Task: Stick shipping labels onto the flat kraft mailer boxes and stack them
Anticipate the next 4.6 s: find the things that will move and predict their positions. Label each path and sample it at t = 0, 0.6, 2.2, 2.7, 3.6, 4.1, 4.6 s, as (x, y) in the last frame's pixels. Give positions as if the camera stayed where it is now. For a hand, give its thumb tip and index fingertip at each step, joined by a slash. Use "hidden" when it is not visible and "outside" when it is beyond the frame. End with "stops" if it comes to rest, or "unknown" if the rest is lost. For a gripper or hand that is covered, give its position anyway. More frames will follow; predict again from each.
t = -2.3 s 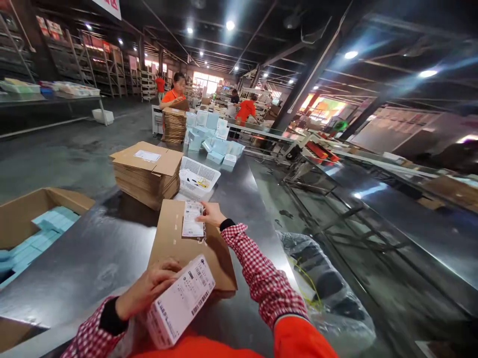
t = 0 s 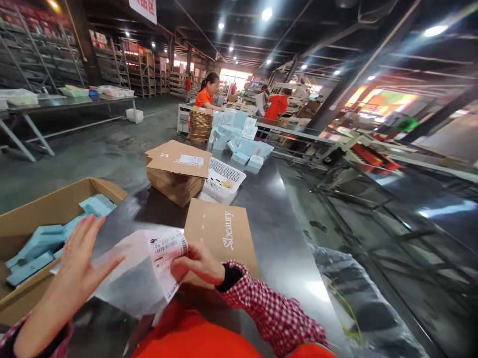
flat kraft mailer box: (220, 239) (220, 239) (230, 253) (209, 212) (177, 152) stops
long strip of label backing paper: (146, 271) (186, 291) (203, 290) (167, 275) (159, 292) (189, 289) (208, 302)
white shipping label: (169, 259) (184, 278) (225, 223) (210, 198) (182, 153) stops
white shipping label: hidden hidden (210, 286) (169, 281) (164, 275) (197, 282) (219, 227)
left hand: (129, 253)/(116, 219) (185, 275)/(180, 281) (185, 278)/(190, 286) (157, 271)/(164, 270) (168, 283)/(166, 261) (176, 283)/(182, 273) (197, 283)/(205, 280)
right hand: (173, 264)/(166, 259) (204, 274)/(198, 272) (258, 220)/(254, 216) unknown

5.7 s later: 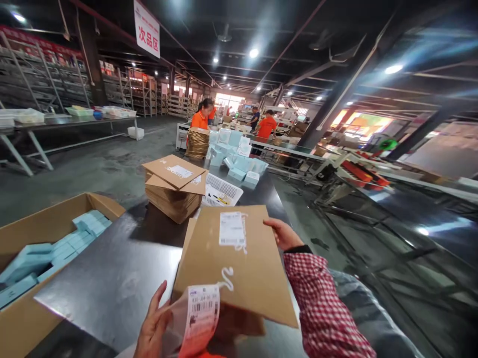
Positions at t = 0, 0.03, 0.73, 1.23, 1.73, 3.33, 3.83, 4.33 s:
flat kraft mailer box: (227, 246) (228, 245) (179, 174) (179, 174) (179, 174) hidden hidden hidden
flat kraft mailer box: (218, 271) (218, 271) (218, 271) (218, 271) (218, 271) (186, 169) (191, 167) (191, 167)
long strip of label backing paper: (193, 318) (192, 318) (178, 329) (181, 316) (206, 324) hidden (170, 284) (180, 311)
white shipping label: (229, 219) (230, 218) (187, 176) (187, 176) (187, 176) hidden hidden hidden
white shipping label: (200, 316) (198, 316) (186, 322) (183, 308) (217, 242) (205, 170) (191, 169) (191, 169)
white shipping label: hidden hidden hidden hidden (214, 327) hidden (177, 272) (182, 308)
left hand: (168, 310)/(179, 305) (165, 311)/(177, 306) (159, 318)/(171, 313) (184, 293)/(184, 291) (189, 318)/(198, 314) unknown

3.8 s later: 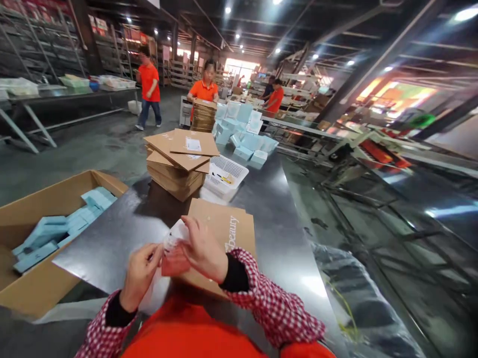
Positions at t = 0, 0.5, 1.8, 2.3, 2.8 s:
flat kraft mailer box: (223, 239) (223, 239) (218, 253) (209, 201) (200, 146)
long strip of label backing paper: (170, 257) (180, 280) (194, 293) (170, 265) (164, 268)
white shipping label: (176, 247) (180, 279) (220, 230) (212, 192) (202, 148)
left hand: (162, 248)/(161, 261) (180, 264)/(181, 261) (186, 284)/(191, 283) (157, 263)/(164, 255) (153, 267)/(165, 264)
right hand: (180, 249)/(177, 220) (193, 262)/(186, 261) (247, 217)/(248, 220) unknown

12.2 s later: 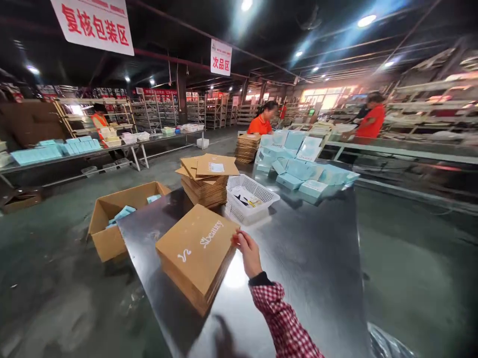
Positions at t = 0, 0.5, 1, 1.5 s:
right hand: (238, 234)/(236, 231) (220, 177)/(218, 178) (225, 175)/(224, 177) unknown

